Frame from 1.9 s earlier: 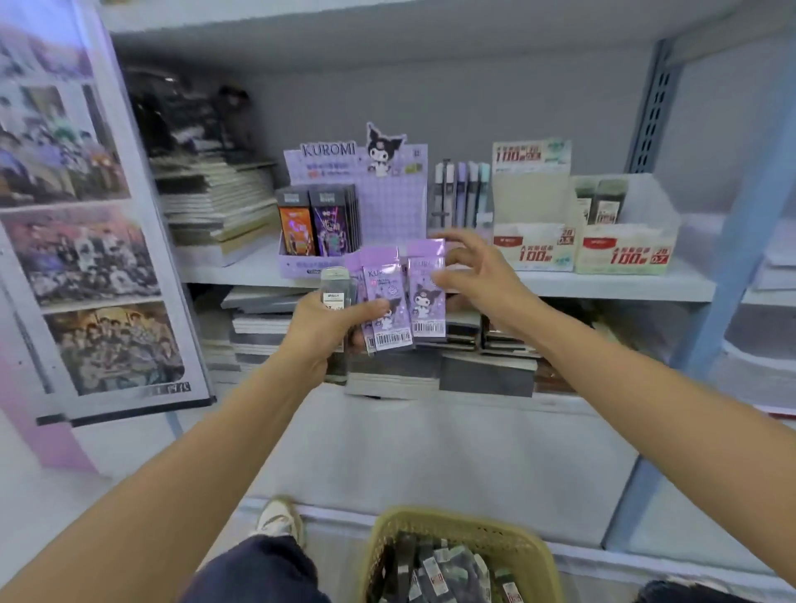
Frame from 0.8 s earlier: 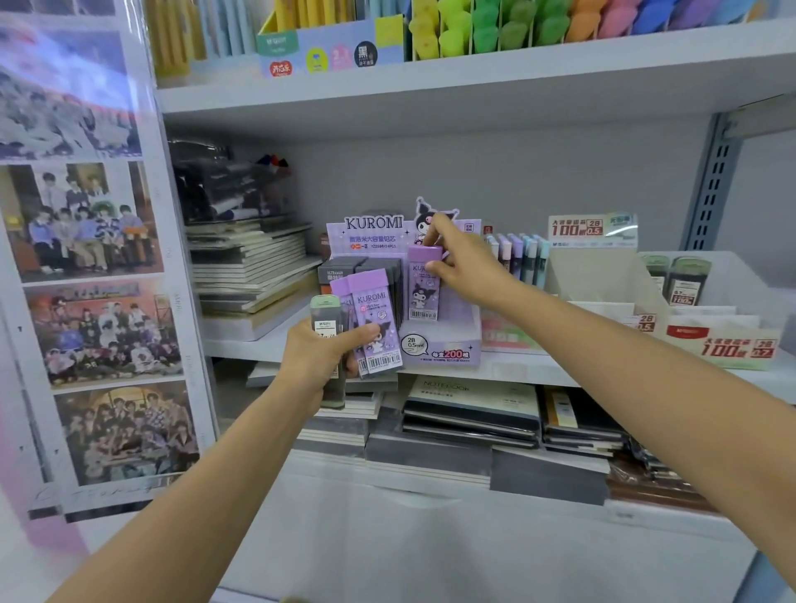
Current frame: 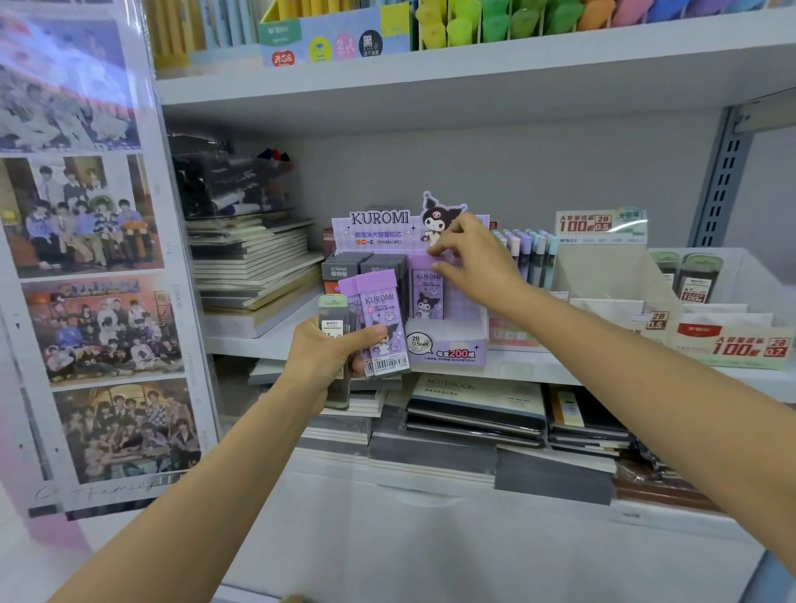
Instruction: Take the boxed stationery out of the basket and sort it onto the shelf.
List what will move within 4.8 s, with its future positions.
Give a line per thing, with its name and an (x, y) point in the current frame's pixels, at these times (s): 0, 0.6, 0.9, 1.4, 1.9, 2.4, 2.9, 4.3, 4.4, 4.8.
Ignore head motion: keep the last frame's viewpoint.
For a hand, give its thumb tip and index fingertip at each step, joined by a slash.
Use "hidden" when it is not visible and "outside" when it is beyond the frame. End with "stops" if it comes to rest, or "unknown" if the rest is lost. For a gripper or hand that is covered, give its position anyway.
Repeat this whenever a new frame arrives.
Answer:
purple Kuromi lead case: (383, 323) (438, 290) (454, 263) (433, 281) (427, 291) hidden hidden hidden hidden hidden
purple Kuromi lead case: (352, 306) (393, 315) (380, 312) (380, 318) (385, 320) (415, 323) (454, 269) (427, 290) stops
green-capped lead case: (335, 346) (351, 340) (336, 340) (332, 343) (338, 345) (369, 341) (366, 346) (389, 339) (395, 340) (481, 327)
green-capped lead case: hidden hidden hidden hidden hidden hidden hidden (367, 357) (373, 361) (448, 387)
left hand: (386, 330)/(372, 324) (395, 324)/(390, 323) (383, 317)/(375, 315) (381, 321)/(373, 320) (386, 325)/(375, 323) (411, 307)/(409, 314) (417, 313)/(398, 328) (398, 324)/(401, 317) (406, 327)/(410, 318) (469, 361)/(489, 343)
right hand: (434, 261)/(432, 246) (450, 259)/(455, 243) (468, 245)/(472, 231) (435, 259)/(434, 245) (435, 263)/(430, 255) (418, 294)/(408, 276) (471, 247)/(470, 229) (429, 261)/(424, 243) (426, 256)/(426, 244) (494, 286)/(488, 286)

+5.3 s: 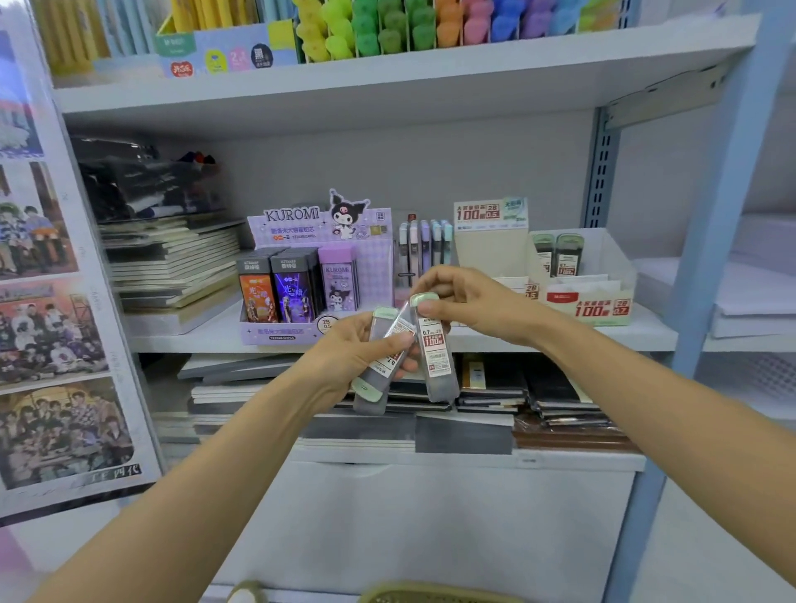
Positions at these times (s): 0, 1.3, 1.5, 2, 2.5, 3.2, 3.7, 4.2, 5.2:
green-capped lead case: (434, 348) (564, 348) (606, 262) (571, 234) (562, 241) (570, 228) (567, 238) (555, 258) hidden
green-capped lead case: (387, 357) (529, 335) (586, 235) (555, 221) (540, 232) (550, 227) (544, 231) (546, 230) hidden
green-capped lead case: (377, 342) (479, 341) (509, 317) (493, 300) (492, 300) (488, 297) (488, 298) (488, 299) (515, 276)
left hand: (413, 336)/(417, 330) (532, 311)/(520, 308) (539, 291)/(540, 286) (509, 276)/(516, 267) (509, 278)/(517, 266) (504, 274)/(512, 264) (503, 274)/(511, 264) (502, 275)/(510, 265) (519, 275)/(513, 273)
right hand: (417, 307)/(412, 300) (538, 302)/(523, 282) (608, 225)/(600, 221) (572, 213)/(572, 206) (553, 222)/(545, 195) (569, 199)/(565, 192) (564, 218)/(560, 210) (548, 211)/(539, 199) (532, 230)/(517, 223)

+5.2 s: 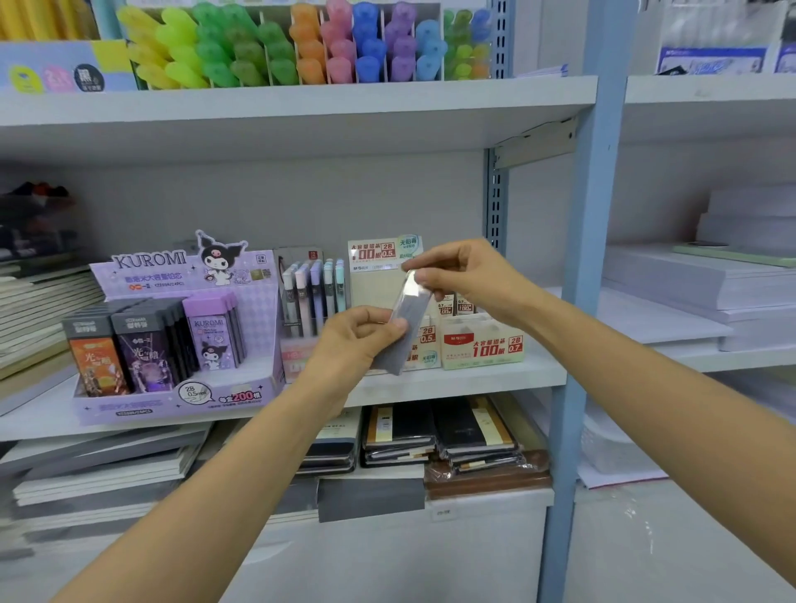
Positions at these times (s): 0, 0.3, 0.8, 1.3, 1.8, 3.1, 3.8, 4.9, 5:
green-capped lead case: (404, 323) (407, 310) (497, 254) (473, 284) (467, 295) stops
left hand: (406, 322)/(402, 320) (396, 305)/(419, 318) (442, 352)/(449, 311) (444, 370)/(456, 316) (438, 376)/(454, 327) outside outside outside outside
right hand: (417, 274)/(401, 267) (427, 278)/(414, 269) (511, 223)/(504, 223) (478, 259)/(467, 249) (470, 270)/(462, 255) outside outside outside outside

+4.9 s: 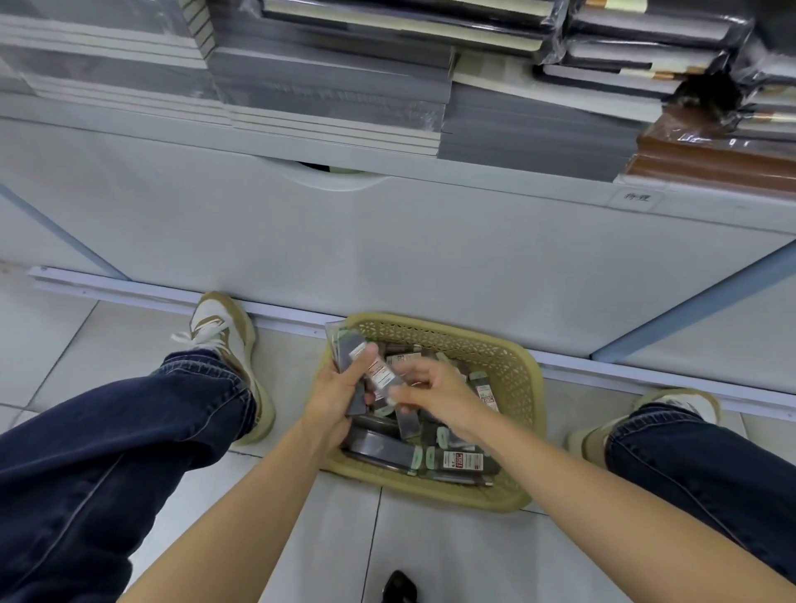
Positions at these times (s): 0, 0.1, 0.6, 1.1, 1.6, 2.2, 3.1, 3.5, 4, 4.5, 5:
green-capped lead case: (378, 374) (351, 382) (299, 383) (325, 375) (311, 357) (278, 248) hidden outside outside hidden outside
white-capped lead case: (341, 348) (326, 333) (296, 337) (320, 323) (289, 298) (270, 120) hidden hidden hidden hidden hidden
green-capped lead case: (352, 358) (339, 344) (303, 347) (331, 336) (300, 312) (283, 152) hidden hidden hidden hidden hidden
dark holographic lead case: hidden hidden (363, 375) (386, 337) (377, 311) (376, 227) hidden hidden outside hidden hidden
left hand: (378, 351)/(379, 360) (364, 353)/(364, 361) (322, 364)/(315, 370) (351, 351)/(343, 352) (331, 316)/(326, 320) (339, 207)/(316, 193) unknown
right hand: (387, 392)/(382, 370) (366, 392)/(359, 376) (358, 353)/(378, 342) (399, 328)/(401, 307) (401, 326)/(392, 340) (393, 183)/(371, 150) unknown

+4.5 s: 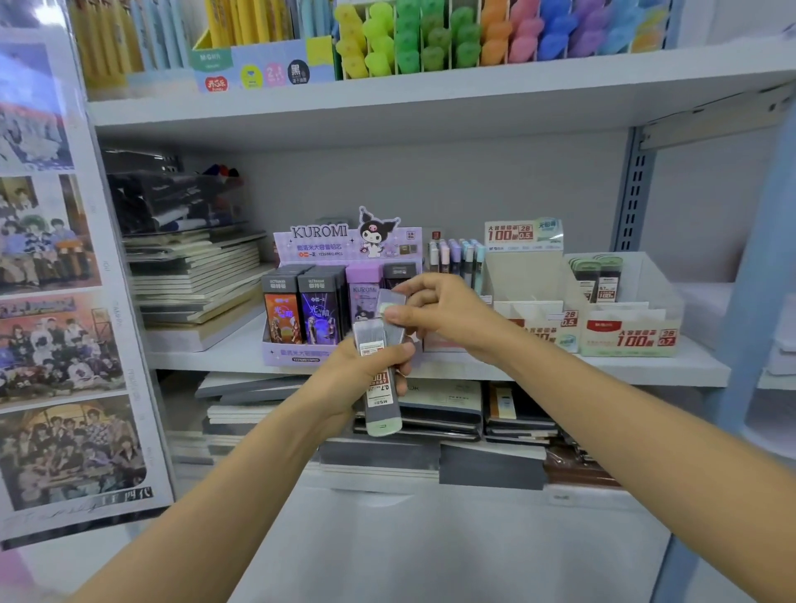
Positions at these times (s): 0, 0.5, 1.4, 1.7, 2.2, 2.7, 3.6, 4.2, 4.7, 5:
green-capped lead case: (377, 378) (444, 390) (485, 392) (489, 395) (495, 402) (495, 408) (531, 403) (522, 361) (532, 359) (533, 361)
white-capped lead case: (391, 311) (455, 325) (490, 333) (499, 337) (519, 341) (515, 339) (558, 338) (543, 305) (559, 304) (557, 306)
green-capped lead case: (396, 336) (473, 350) (530, 351) (535, 353) (557, 351) (552, 349) (617, 361) (644, 251) (632, 260) (672, 234)
green-capped lead case: hidden hidden hidden hidden hidden (533, 337) (590, 354) (632, 261) (621, 273) (621, 273)
left hand: (414, 347)/(411, 347) (478, 359)/(484, 351) (512, 350)/(515, 343) (516, 351)/(523, 350) (552, 362)/(538, 361) (544, 360)/(547, 358) (586, 363)/(578, 365) (552, 324)/(554, 319) (565, 322)/(567, 317) (565, 324)/(567, 319)
right hand: (383, 313)/(390, 292) (468, 328)/(468, 317) (529, 317)/(515, 313) (532, 312)/(530, 312) (552, 313)/(546, 304) (556, 316)/(548, 298) (607, 320)/(591, 307) (652, 222)/(639, 218) (633, 230)/(622, 212) (683, 196)/(672, 189)

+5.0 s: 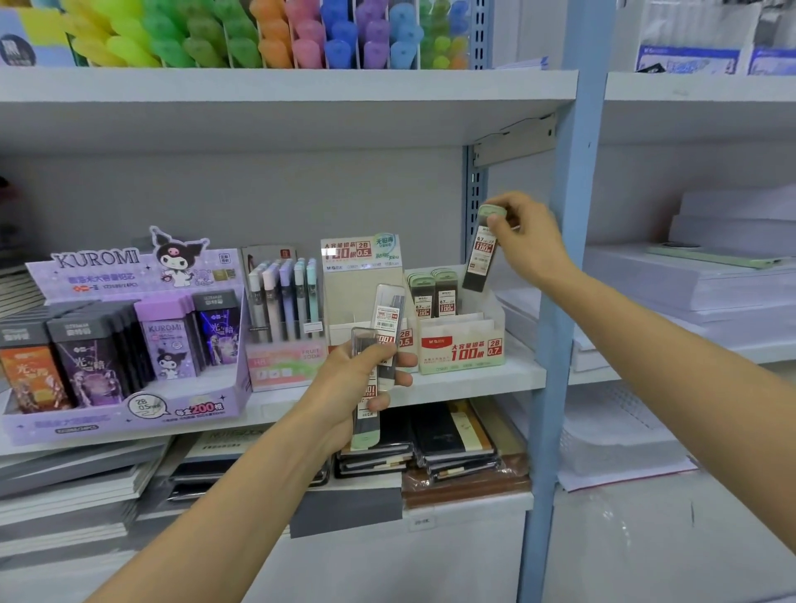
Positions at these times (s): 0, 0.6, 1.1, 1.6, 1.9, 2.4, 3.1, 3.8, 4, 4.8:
green-capped lead case: (366, 389) (351, 391) (350, 383) (360, 378) (361, 350) (401, 321) (311, 339) (271, 340) (276, 342) (490, 272)
white-capped lead case: (387, 327) (396, 329) (407, 332) (422, 333) (415, 351) (374, 362) (349, 325) (336, 305) stops
green-capped lead case: (483, 249) (466, 293) (471, 295) (476, 297) (476, 297) (476, 297) (476, 297) (476, 297) (476, 297) hidden
left hand: (394, 346)/(399, 340) (396, 352)/(393, 341) (393, 349)/(394, 331) (345, 313)/(376, 332) (350, 315)/(373, 310) (381, 369)/(380, 349) (330, 351)/(329, 342) (279, 340)/(288, 334) (286, 342)/(294, 337) (452, 367)/(452, 308)
right hand: (492, 211)/(484, 205) (476, 265)/(466, 262) (420, 298)/(410, 298) (431, 333)/(420, 326) (420, 352)/(409, 347) (408, 325)/(401, 315) (365, 289)/(359, 280) (339, 271)/(335, 270) (344, 273)/(340, 260) (498, 238)/(492, 235)

